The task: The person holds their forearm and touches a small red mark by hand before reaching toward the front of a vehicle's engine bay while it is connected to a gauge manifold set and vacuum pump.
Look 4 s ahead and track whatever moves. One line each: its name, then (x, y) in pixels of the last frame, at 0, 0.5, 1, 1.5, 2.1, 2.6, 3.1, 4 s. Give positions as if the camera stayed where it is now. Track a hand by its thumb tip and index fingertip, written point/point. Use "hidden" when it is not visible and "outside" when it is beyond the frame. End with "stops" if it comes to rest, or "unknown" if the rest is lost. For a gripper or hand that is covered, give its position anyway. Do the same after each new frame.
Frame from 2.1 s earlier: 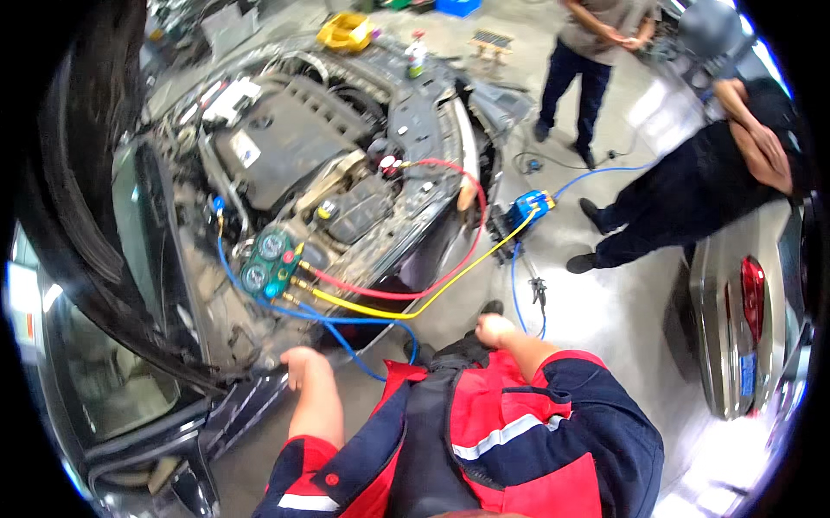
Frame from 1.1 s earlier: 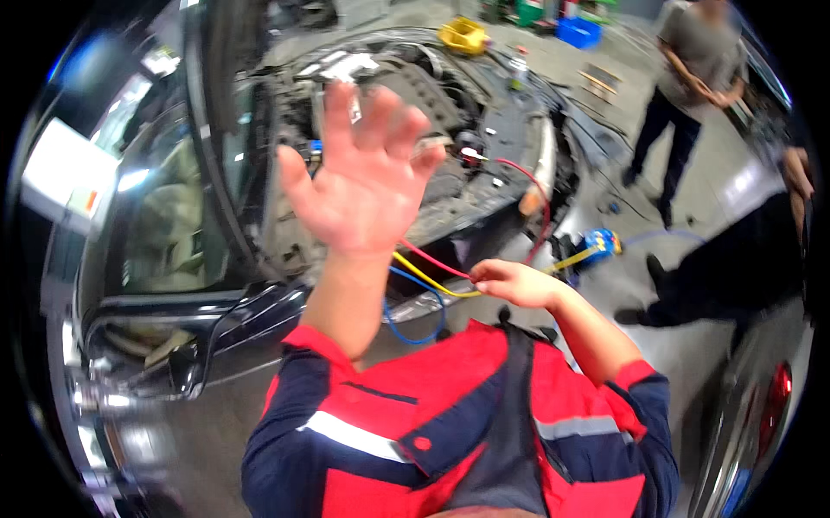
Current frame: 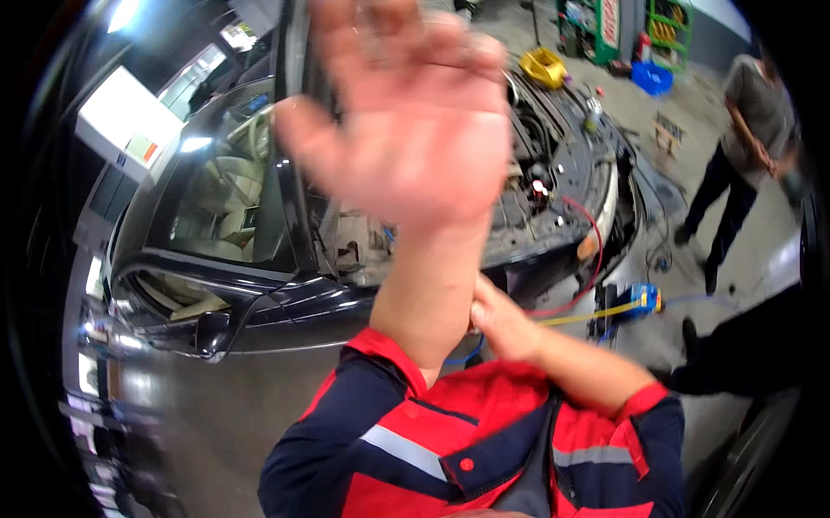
left hand: (283, 94)/(308, 25) (376, 102)/(449, 34) (283, 99)/(299, 18) (305, 101)/(375, 21) (609, 250)/(661, 200) (601, 427)/(605, 413) (558, 423)/(590, 418) (551, 408)/(581, 395)
right hand: (467, 303)/(445, 277) (479, 310)/(462, 268) (449, 356)/(443, 278) (451, 353)/(440, 296) (495, 293)/(454, 309) (488, 382)/(496, 381) (406, 406)/(394, 369) (409, 379)/(402, 357)

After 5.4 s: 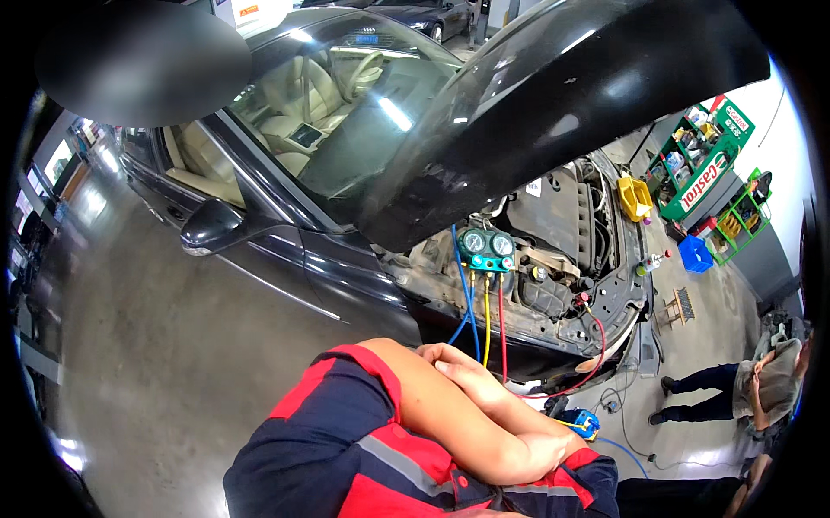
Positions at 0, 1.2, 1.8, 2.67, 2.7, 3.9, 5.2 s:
left hand: (528, 467)/(538, 456) (559, 426)/(559, 415) (522, 428)/(516, 419) (410, 492)/(401, 484) (410, 492)/(400, 485) (427, 471)/(414, 455) (402, 486)/(395, 465)
right hand: (441, 367)/(424, 371) (474, 409)/(470, 425) (380, 496)/(390, 497) outside outside outside (226, 193)/(183, 185)

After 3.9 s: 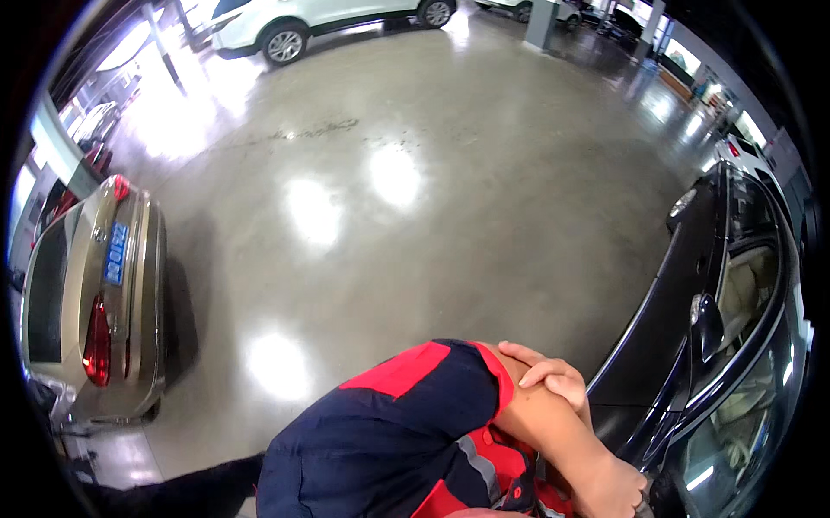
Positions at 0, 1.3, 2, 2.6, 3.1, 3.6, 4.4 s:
left hand: outside/(601, 517) (533, 477)/(546, 473) (623, 509)/(624, 494) outside/(614, 496) (594, 517)/(616, 494) (592, 505)/(612, 491) (602, 500)/(628, 481)

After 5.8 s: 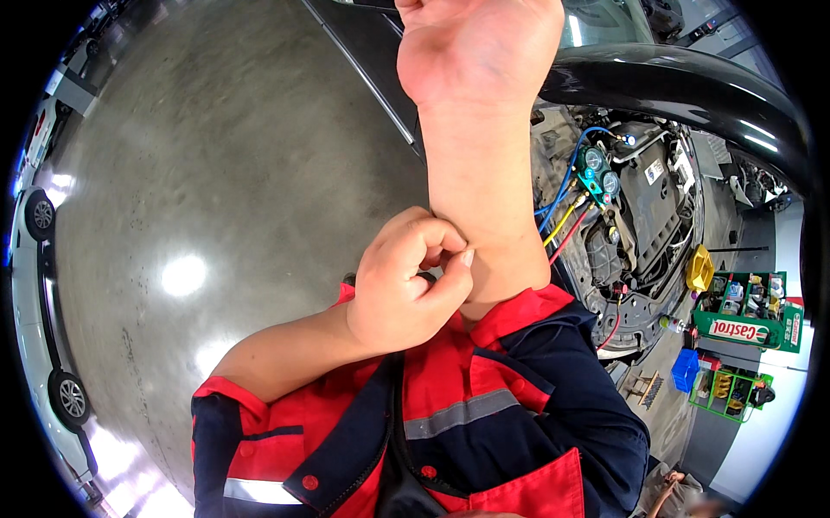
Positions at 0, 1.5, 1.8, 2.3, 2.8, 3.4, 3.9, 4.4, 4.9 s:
left hand: (460, 253)/(453, 249) (459, 256)/(456, 256) (458, 259)/(458, 258) (443, 255)/(440, 253) (420, 259)/(417, 225) (439, 270)/(407, 243) (439, 275)/(411, 247) (371, 222)/(421, 184) (365, 180)/(420, 172)
right hand: outside outside outside outside (215, 111)/(227, 113) (203, 113)/(206, 132) (192, 125)/(199, 141) (260, 169)/(257, 154) (282, 131)/(277, 117)

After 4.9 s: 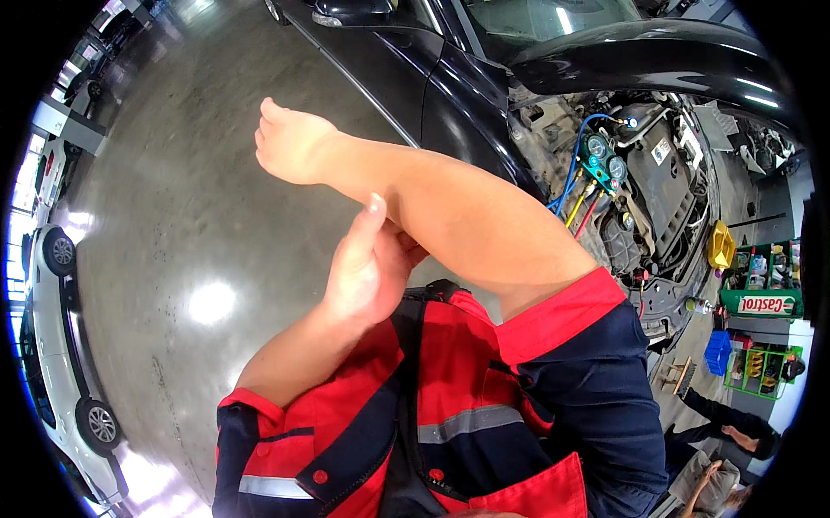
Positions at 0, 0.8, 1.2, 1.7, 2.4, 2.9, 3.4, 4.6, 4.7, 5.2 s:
left hand: (360, 189)/(417, 177) (487, 248)/(496, 168) (563, 305)/(549, 216) (575, 317)/(567, 234) (433, 222)/(467, 184) (437, 232)/(459, 199) (367, 255)/(374, 184) (432, 243)/(457, 215) (421, 237)/(429, 216) (322, 300)/(310, 293)
right hand: (289, 155)/(283, 142) (307, 147)/(305, 135) (303, 197)/(296, 183) (279, 272)/(262, 261) (310, 226)/(301, 214) (302, 231)/(278, 217) (344, 241)/(309, 219) (416, 283)/(416, 259) (440, 283)/(443, 246) (519, 342)/(521, 345)

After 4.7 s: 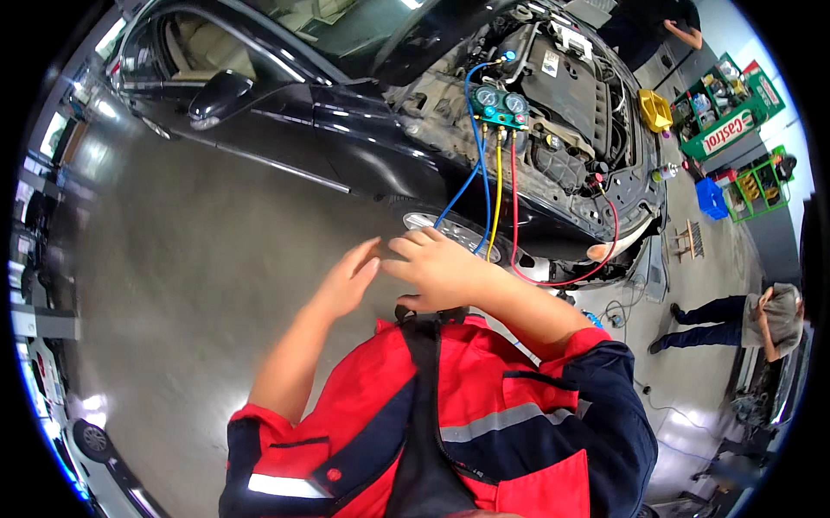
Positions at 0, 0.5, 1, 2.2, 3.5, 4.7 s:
left hand: (372, 267)/(372, 245) (332, 364)/(320, 364) (424, 244)/(416, 233) (354, 132)/(335, 133) (343, 94)/(342, 92) (346, 95)/(340, 92)
right hand: (407, 297)/(391, 265) (521, 302)/(525, 304) (537, 306)/(539, 310) (578, 231)/(569, 252) (584, 238)/(573, 259) (581, 239)/(570, 259)

